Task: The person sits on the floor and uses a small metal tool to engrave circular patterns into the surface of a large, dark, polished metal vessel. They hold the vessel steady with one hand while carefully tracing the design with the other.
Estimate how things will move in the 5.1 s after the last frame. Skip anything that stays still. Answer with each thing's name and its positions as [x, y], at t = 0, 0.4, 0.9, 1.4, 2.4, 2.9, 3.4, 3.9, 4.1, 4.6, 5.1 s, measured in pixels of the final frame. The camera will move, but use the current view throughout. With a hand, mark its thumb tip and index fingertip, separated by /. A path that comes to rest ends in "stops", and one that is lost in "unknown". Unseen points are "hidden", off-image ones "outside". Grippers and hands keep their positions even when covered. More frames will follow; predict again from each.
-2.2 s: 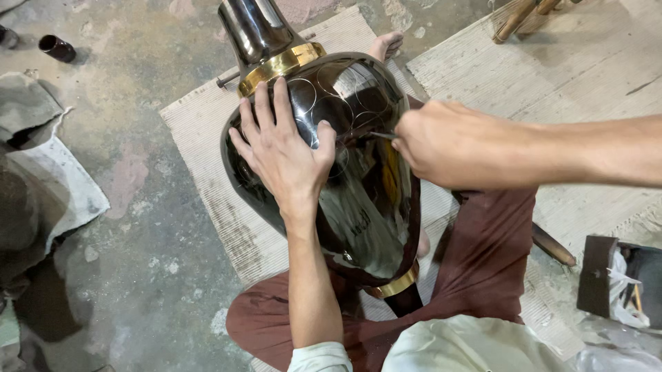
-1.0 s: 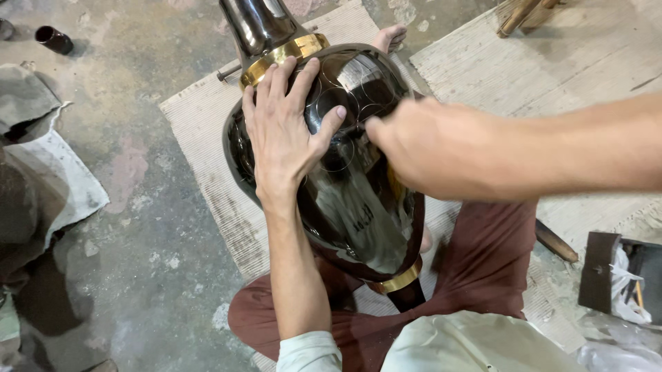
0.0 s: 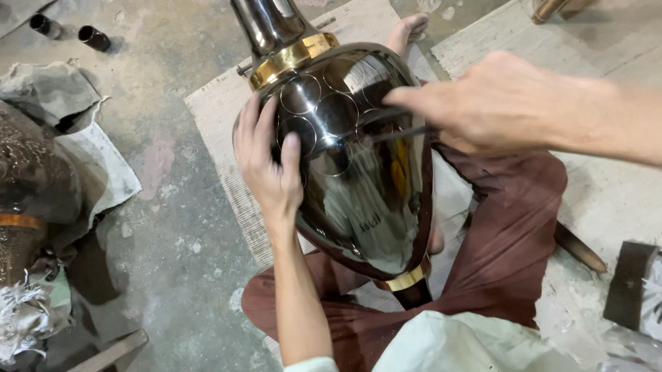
small metal divider compass: [403, 124] [420, 54] [427, 71] [436, 116] [425, 118] [402, 119] [382, 121] [379, 121] [373, 120] [394, 117] [399, 131]
left hand: [293, 133]/[270, 99] [259, 162]/[226, 138] [227, 151]/[232, 119] [394, 138]/[322, 84] [389, 135]/[308, 87] [388, 134]/[307, 88] [385, 136]/[308, 88] [384, 137]/[309, 88] [377, 138]/[308, 88] [384, 136]/[314, 88] [402, 146]/[379, 102]
right hand: [444, 116]/[402, 92] [410, 56]/[407, 60] [420, 89]/[422, 89] [444, 138]/[433, 102] [431, 137]/[424, 105] [427, 110]/[400, 108] [401, 113]/[386, 108] [423, 110]/[392, 107] [409, 119]/[398, 109] [410, 121]/[421, 99] [409, 138]/[434, 154]

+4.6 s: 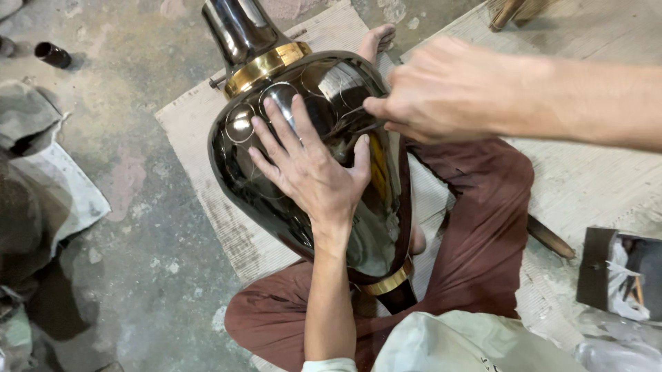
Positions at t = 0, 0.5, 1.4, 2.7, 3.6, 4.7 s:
small metal divider compass: [370, 120] [376, 133] [363, 123] [406, 55] [420, 111] [403, 115]
left hand: [362, 139]/[290, 94] [380, 147]/[354, 106] [319, 136]/[291, 71] [224, 186]/[202, 165] [249, 170]/[186, 164] [365, 133]/[284, 91]
right hand: [386, 123]/[394, 101] [386, 139]/[410, 154] [373, 108]/[365, 117] [402, 64]/[393, 69] [423, 136]/[418, 102] [406, 135]/[396, 105]

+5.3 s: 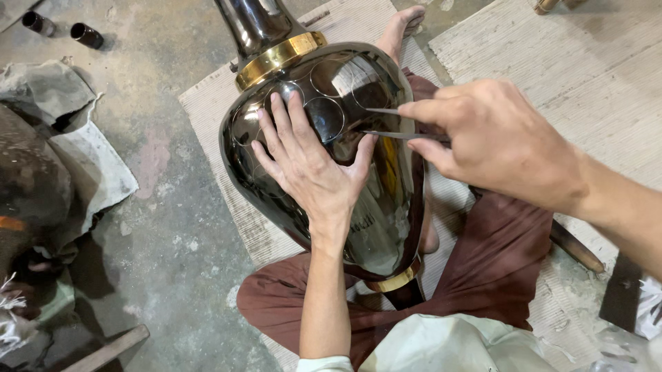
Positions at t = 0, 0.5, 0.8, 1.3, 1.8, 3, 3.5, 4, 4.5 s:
small metal divider compass: [409, 124] [357, 126] [355, 124] [377, 113] [379, 129] [404, 128] [402, 130] [396, 127] [350, 126]
left hand: [373, 135]/[288, 92] [366, 139]/[288, 93] [363, 138]/[288, 90] [371, 139]/[291, 84] [390, 156]/[317, 86] [375, 135]/[321, 79] [376, 134]/[319, 80] [371, 144]/[324, 80] [310, 125]/[276, 72]
right hand: [415, 146]/[402, 115] [397, 137]/[377, 122] [394, 132]/[381, 120] [395, 118]/[401, 101] [386, 137]/[410, 141] [414, 119]/[402, 140] [405, 120]/[402, 145] [397, 123]/[385, 119] [373, 134]/[369, 130]

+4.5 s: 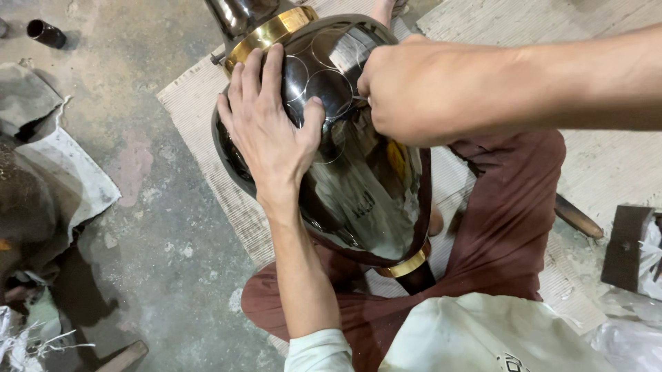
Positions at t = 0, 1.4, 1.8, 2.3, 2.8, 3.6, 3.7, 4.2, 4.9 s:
small metal divider compass: [362, 99] [419, 113] [450, 25] [422, 36] [459, 65] [420, 104] [419, 104] [413, 103] [409, 102]
left hand: [314, 105]/[274, 48] [290, 99]/[259, 69] [265, 156]/[215, 139] [234, 165]/[209, 129] [239, 175]/[211, 148] [389, 144]/[385, 106] stops
right hand: [390, 105]/[381, 103] [467, 108]/[410, 71] [426, 24]/[414, 31] [409, 34]/[400, 42] [453, 96]/[452, 77] [432, 127]/[418, 95] [433, 129]/[417, 93] [424, 125]/[410, 86] [424, 117]/[412, 83]

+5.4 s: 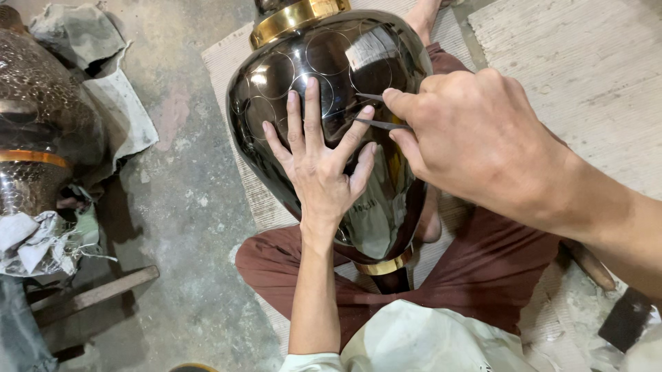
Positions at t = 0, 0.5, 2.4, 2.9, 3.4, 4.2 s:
large dark polished vase with brass bands: [333, 126] [327, 128] hidden hidden [316, 123] [317, 129]
small metal divider compass: [385, 114] [344, 112] [359, 99] [350, 103] [365, 112] [364, 115]
right hand: [397, 131]/[396, 96] [390, 100]/[380, 100] [400, 113]/[393, 96] [387, 126]/[363, 92] [395, 104]/[387, 101] [380, 113]/[383, 102]

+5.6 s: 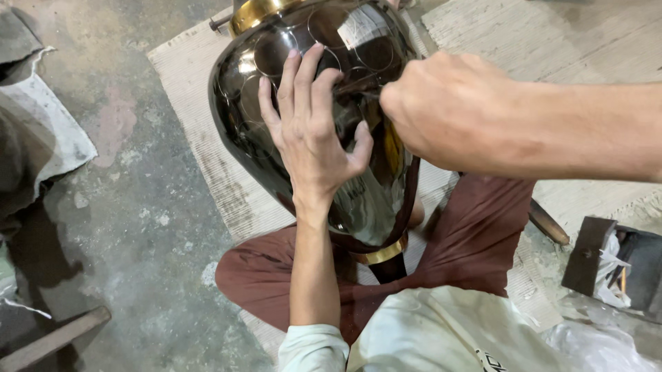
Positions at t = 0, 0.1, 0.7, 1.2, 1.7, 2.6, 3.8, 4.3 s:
large dark polished vase with brass bands: [321, 114] [322, 115] [330, 114] [311, 113] [307, 110] [309, 106] [323, 98] [324, 108]
small metal divider compass: [370, 94] [371, 93] [381, 79] [379, 84] [388, 106] [370, 99] hidden outside
left hand: [357, 124]/[336, 77] [363, 121]/[342, 79] [375, 92]/[376, 79] [336, 117]/[326, 26] [337, 120]/[326, 30] [335, 130]/[331, 37] [330, 121]/[334, 56] [265, 138]/[210, 127]
right hand: [412, 110]/[421, 108] [400, 105]/[415, 106] [382, 85]/[378, 73] [392, 70]/[381, 70] [418, 126]/[373, 109] [411, 132]/[378, 101] [417, 97]/[423, 72] outside

